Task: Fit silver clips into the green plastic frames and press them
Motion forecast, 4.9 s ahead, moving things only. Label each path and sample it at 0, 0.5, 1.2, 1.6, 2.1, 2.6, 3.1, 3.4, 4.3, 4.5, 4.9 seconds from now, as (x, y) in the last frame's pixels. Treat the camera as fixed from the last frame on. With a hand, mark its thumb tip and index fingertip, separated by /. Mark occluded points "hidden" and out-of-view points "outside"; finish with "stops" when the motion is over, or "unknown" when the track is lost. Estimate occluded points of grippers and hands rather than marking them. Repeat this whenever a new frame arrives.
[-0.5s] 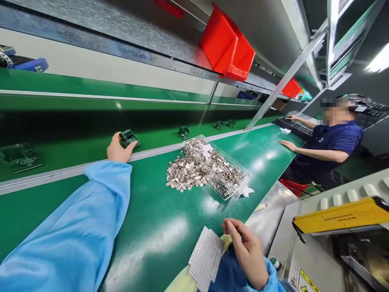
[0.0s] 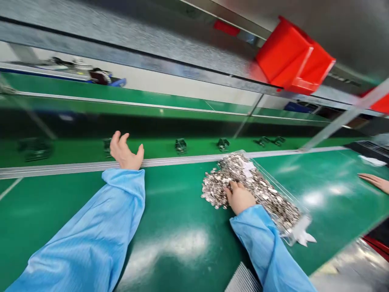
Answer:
green plastic frame: (35, 149) (106, 150) (166, 227) (213, 269) outside outside outside outside outside outside outside
small silver clip: hidden (237, 199) outside outside outside hidden hidden hidden hidden hidden hidden
left hand: (142, 147)/(125, 135) (122, 146)/(98, 139) (166, 239)/(159, 197) (211, 277)/(197, 232) outside/(240, 283) outside/(240, 290) outside/(238, 291) outside outside outside/(247, 277) outside/(256, 270)
right hand: (225, 187)/(226, 185) (237, 197)/(234, 197) outside outside outside outside outside outside outside outside outside

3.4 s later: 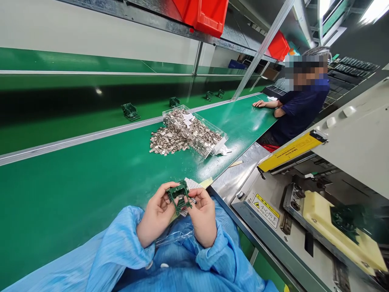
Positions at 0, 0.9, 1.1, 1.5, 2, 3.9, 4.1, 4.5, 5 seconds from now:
green plastic frame: (348, 221) (348, 221) (348, 221) (348, 221) (348, 221) (348, 221) (348, 221) outside (275, 241)
green plastic frame: (179, 197) (187, 205) (184, 182) (196, 181) (194, 180) (288, 267) outside outside (361, 248)
left hand: (180, 198)/(179, 186) (188, 208)/(183, 192) (192, 190)/(184, 178) (199, 186)/(193, 174) (198, 186)/(192, 174) (263, 251)/(262, 215) (339, 265)/(331, 226) outside/(369, 219) (261, 240)/(256, 211)
right hand: (184, 198)/(190, 197) (204, 206)/(205, 206) (200, 208)/(196, 210) (192, 204)/(186, 219) (191, 207)/(187, 219) outside/(316, 252) outside outside (385, 265)/(385, 251)

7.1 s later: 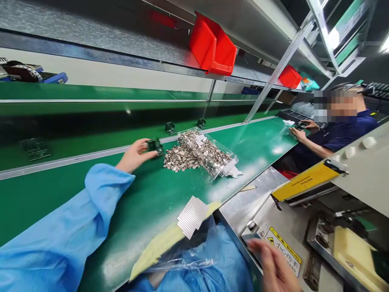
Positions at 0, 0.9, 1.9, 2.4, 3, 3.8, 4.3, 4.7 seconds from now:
green plastic frame: (154, 147) (152, 131) stops
green plastic frame: (35, 149) (35, 149) (127, 189) (159, 212) (165, 217) (164, 223) (177, 207) (198, 203)
small silver clip: hidden (184, 162) (185, 187) (167, 213) hidden hidden hidden hidden
left hand: (157, 152)/(151, 140) (88, 132)/(64, 126) (125, 202)/(124, 170) (164, 221)/(157, 200) (162, 220)/(161, 205) (163, 223)/(161, 211) (182, 215)/(176, 201) (204, 210)/(198, 196)
right hand: (263, 250)/(254, 244) (185, 161)/(187, 163) (188, 184)/(189, 185) (169, 214)/(169, 216) (165, 216)/(167, 220) (165, 223)/(174, 223) (202, 237)/(200, 239) (192, 229)/(186, 242)

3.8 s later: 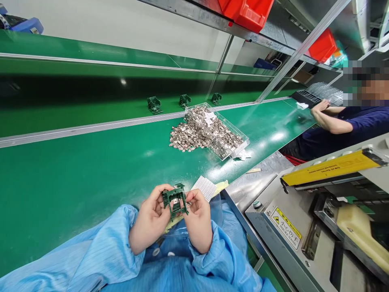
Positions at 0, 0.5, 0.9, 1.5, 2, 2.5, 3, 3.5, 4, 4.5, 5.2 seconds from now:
green plastic frame: (154, 105) (154, 105) (154, 105) (154, 105) (154, 105) (154, 105) (154, 105) (154, 105) (154, 105) (351, 254) (227, 219)
green plastic frame: (175, 201) (187, 187) (206, 183) (207, 184) (206, 182) (196, 190) (203, 195) (202, 197) (257, 242) outside (372, 272)
left hand: (176, 202)/(173, 190) (195, 196)/(188, 182) (217, 191)/(209, 177) (217, 192)/(209, 178) (216, 191)/(208, 177) (201, 193)/(196, 181) (200, 197)/(202, 185) (203, 200)/(203, 187) (280, 246)/(280, 215) outside (265, 252)/(272, 231)
right hand: (178, 202)/(188, 203) (213, 215)/(209, 216) (203, 207)/(196, 217) (202, 212)/(196, 219) (200, 209)/(198, 218) (220, 206)/(216, 203) (208, 197)/(203, 196) (206, 197)/(214, 198) outside/(321, 250) outside outside

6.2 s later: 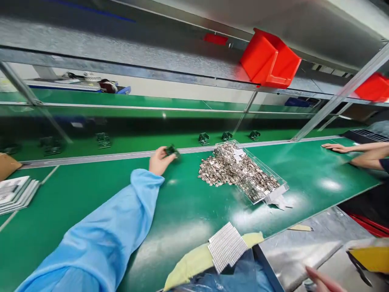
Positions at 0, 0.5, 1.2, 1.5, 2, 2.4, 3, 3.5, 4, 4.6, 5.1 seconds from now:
green plastic frame: (171, 152) (168, 139) (176, 138) stops
green plastic frame: (104, 140) (104, 140) (116, 139) (154, 175) (164, 190) (197, 223) (206, 239) (205, 239) (208, 250) (223, 231) (237, 236)
small silver clip: hidden hidden (220, 170) (223, 170) (226, 202) (212, 232) hidden hidden hidden hidden hidden
left hand: (177, 155)/(170, 145) (173, 140)/(164, 132) (125, 135)/(110, 134) (157, 173)/(152, 164) (165, 203)/(168, 175) (204, 242)/(196, 212) (207, 246)/(207, 226) (210, 247)/(205, 228) (214, 255)/(210, 236) (234, 245)/(227, 227) (243, 243)/(238, 224)

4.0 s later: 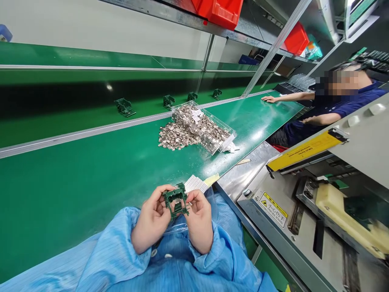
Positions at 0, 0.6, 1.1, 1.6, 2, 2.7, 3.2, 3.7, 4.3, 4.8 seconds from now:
green plastic frame: hidden (374, 245) (374, 245) (374, 245) (374, 245) (374, 245) (374, 245) (331, 236) (247, 217) (248, 209)
green plastic frame: (176, 200) (188, 182) (201, 181) (197, 180) (200, 186) (206, 191) outside outside (365, 241) (365, 241)
left hand: (179, 202)/(175, 190) (196, 189)/(190, 178) (204, 184)/(200, 173) (202, 185)/(196, 172) (200, 188)/(199, 176) (208, 196)/(207, 183) (349, 251)/(354, 219) (355, 260)/(357, 223) (253, 227)/(265, 210) (256, 221)/(260, 201)
right hand: (180, 200)/(188, 203) (203, 205)/(199, 206) (196, 202)/(189, 212) (201, 204)/(199, 210) (206, 189)/(205, 189) (217, 205)/(223, 182) outside outside outside unknown

